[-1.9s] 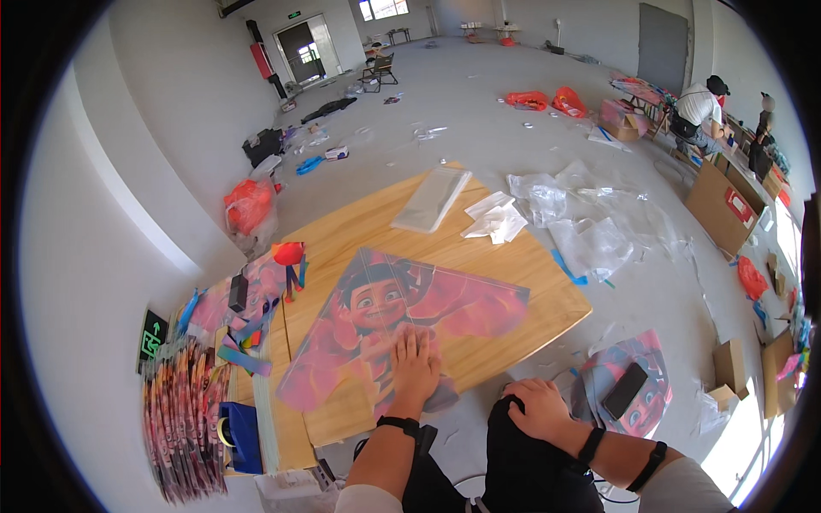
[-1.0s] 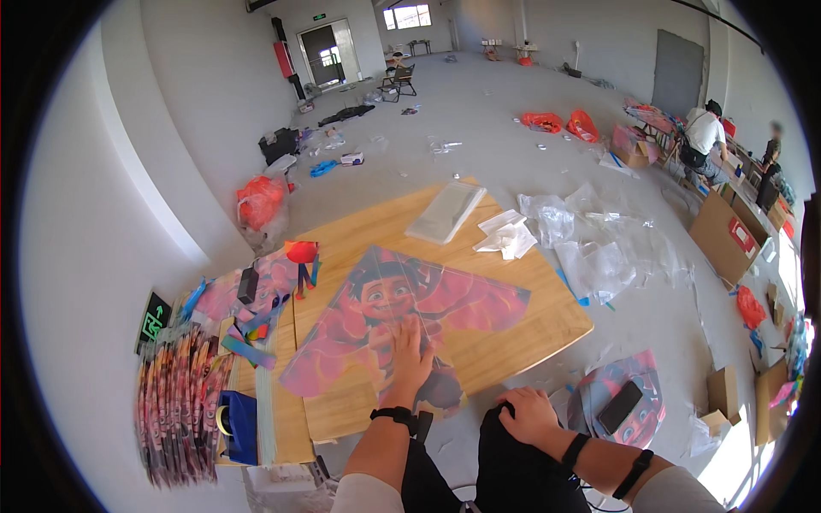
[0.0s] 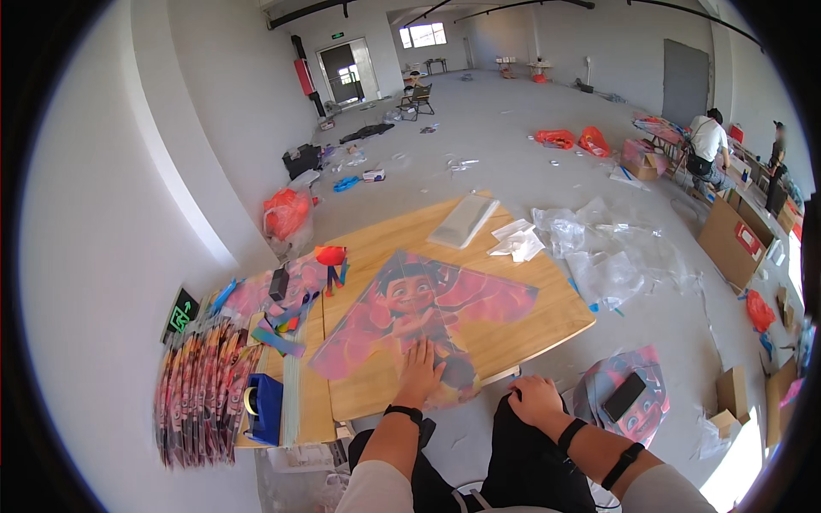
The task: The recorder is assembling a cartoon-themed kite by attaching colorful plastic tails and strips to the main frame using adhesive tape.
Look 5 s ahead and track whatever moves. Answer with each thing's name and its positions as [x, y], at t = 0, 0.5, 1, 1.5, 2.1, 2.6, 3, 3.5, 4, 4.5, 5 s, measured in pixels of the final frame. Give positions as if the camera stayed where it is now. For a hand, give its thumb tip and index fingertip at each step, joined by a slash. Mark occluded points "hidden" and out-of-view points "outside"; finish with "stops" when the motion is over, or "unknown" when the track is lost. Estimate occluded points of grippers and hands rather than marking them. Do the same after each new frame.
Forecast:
cartoon character kite: [418, 321] [419, 316] [418, 313] [416, 315] [413, 314] [414, 305] [415, 299] stops
left hand: [443, 363]/[429, 340] [441, 360]/[427, 337] [418, 387]/[396, 363] [356, 423]/[353, 415] [429, 421]/[431, 421] [438, 422]/[442, 423] [435, 423]/[442, 426] [439, 424]/[445, 428] [442, 423]/[445, 426] [435, 420]/[436, 421] [418, 415]/[416, 402]
right hand: [515, 396]/[514, 391] [520, 391]/[519, 388] [514, 389]/[514, 387] [512, 392]/[512, 385] [459, 386]/[446, 367] unknown

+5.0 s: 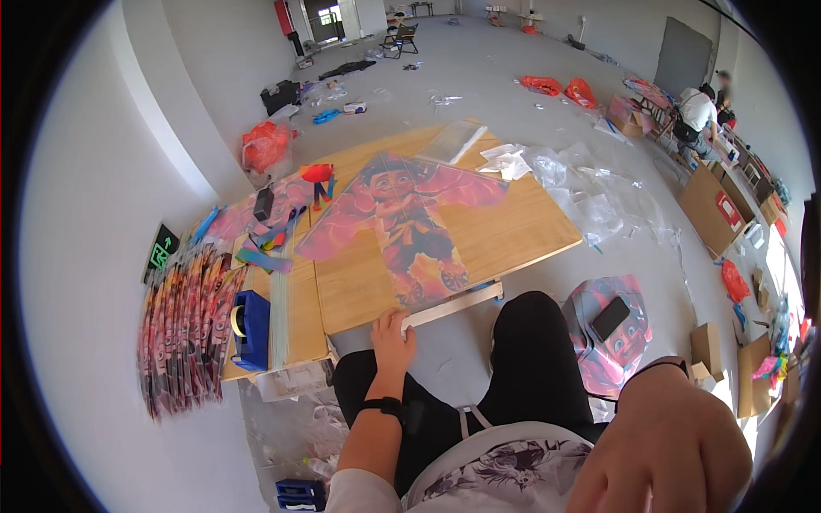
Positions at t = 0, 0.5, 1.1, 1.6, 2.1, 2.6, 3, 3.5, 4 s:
left hand: [410, 329]/[408, 314] [433, 329]/[417, 302] [431, 323]/[415, 299] [383, 324]/[368, 312] [381, 324]/[371, 313] [373, 323]/[363, 312] [384, 327]/[379, 318] [382, 327]/[377, 317] [301, 280]/[297, 275]

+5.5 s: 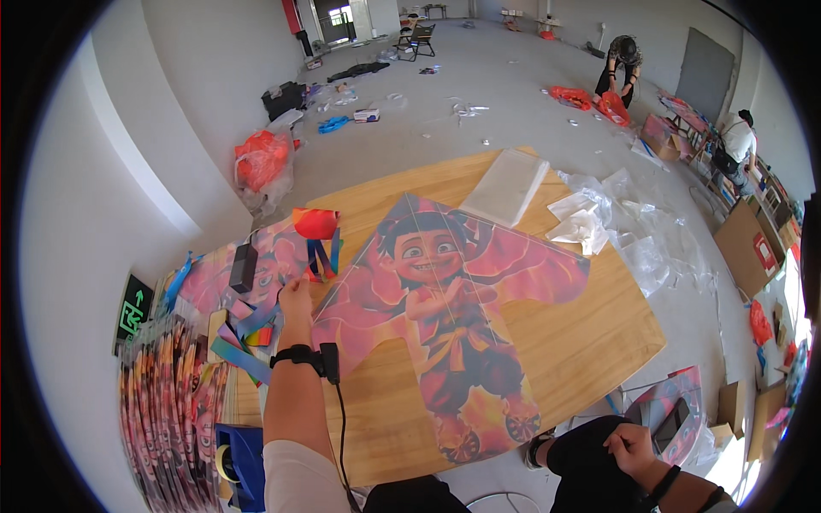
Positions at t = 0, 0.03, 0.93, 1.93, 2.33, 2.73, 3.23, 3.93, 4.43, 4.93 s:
rainbow tail strip: [267, 312] [262, 313] [285, 246] outside outside outside outside outside outside outside
left hand: [308, 276]/[311, 281] [302, 275]/[305, 279] [258, 217]/[253, 204] outside outside outside outside outside outside outside
right hand: [614, 439]/[610, 447] [613, 439]/[608, 447] [597, 440]/[594, 446] outside outside outside outside [522, 502]/[511, 493] outside outside

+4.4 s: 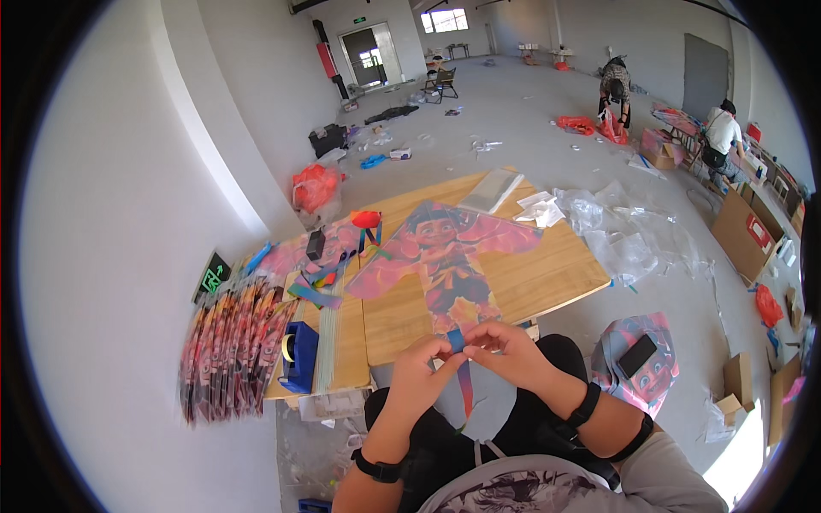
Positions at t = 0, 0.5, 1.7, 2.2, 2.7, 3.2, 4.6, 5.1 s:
rainbow tail strip: [464, 378] [474, 381] [512, 389] [506, 388] [510, 391] [506, 391] [476, 401] [487, 414]
piece of clear tape: hidden hidden hidden hidden [288, 379] [290, 392] [455, 376] [473, 385]
left hand: [462, 359]/[450, 356] [469, 364]/[462, 359] [280, 378]/[276, 374] [264, 364]/[284, 377] [281, 386]/[286, 391] [291, 394]/[295, 395] [458, 384]/[462, 362] [463, 393]/[471, 376]
right hand: [468, 353]/[467, 343] [476, 361]/[478, 357] [515, 377]/[518, 375] [513, 377]/[516, 376] [511, 378]/[513, 377] [510, 381]/[514, 380] [486, 395]/[485, 394] [493, 410]/[492, 407]

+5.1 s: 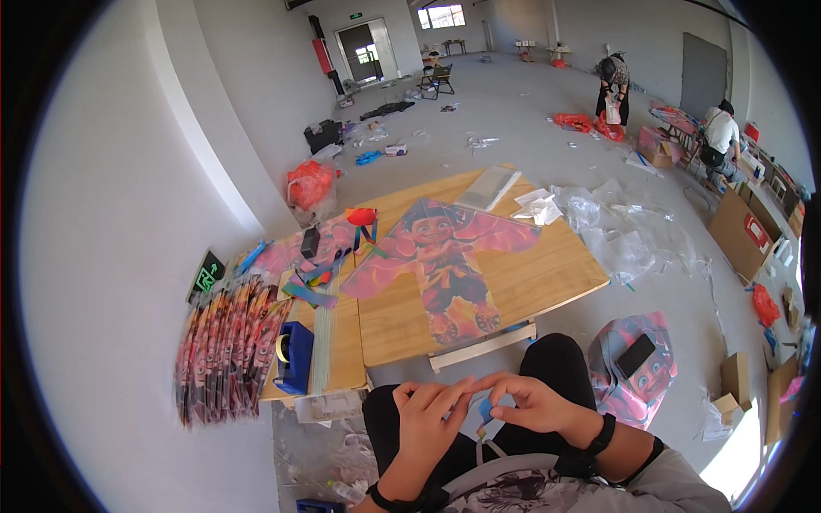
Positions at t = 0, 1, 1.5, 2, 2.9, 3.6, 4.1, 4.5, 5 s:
piece of clear tape: [472, 389] [475, 387] [479, 381] [475, 379] [475, 373] [474, 372] stops
left hand: [462, 396]/[469, 380] [465, 385]/[461, 377] [482, 394]/[453, 345] [475, 396]/[452, 347] [432, 372]/[469, 370] [433, 374]/[468, 371] [431, 372]/[463, 368] stops
right hand: [492, 414]/[491, 411] [503, 408]/[506, 408] [494, 395]/[495, 388] [493, 394]/[493, 388] stops

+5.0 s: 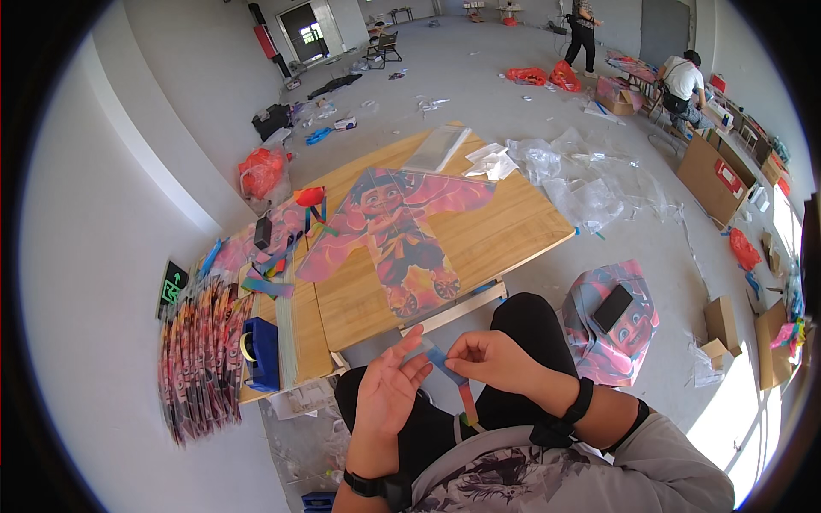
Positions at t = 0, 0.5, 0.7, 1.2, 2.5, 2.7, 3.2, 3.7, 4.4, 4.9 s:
rainbow tail strip: [464, 389] [463, 390] [463, 390] [463, 392] [464, 396] [461, 396] [458, 394] [441, 382] [376, 311] [361, 319]
piece of clear tape: [425, 348] [423, 349] [422, 350] [426, 352] [437, 359] [438, 360] [438, 353] [418, 327] [358, 258] [336, 267]
left hand: [384, 353]/[414, 340] [385, 353]/[414, 341] [386, 353]/[414, 342] [391, 356]/[416, 346] [435, 367]/[432, 356] [434, 366]/[432, 359] [436, 361]/[433, 357] [433, 350]/[428, 340] [384, 333]/[389, 334] [373, 348]/[380, 353]

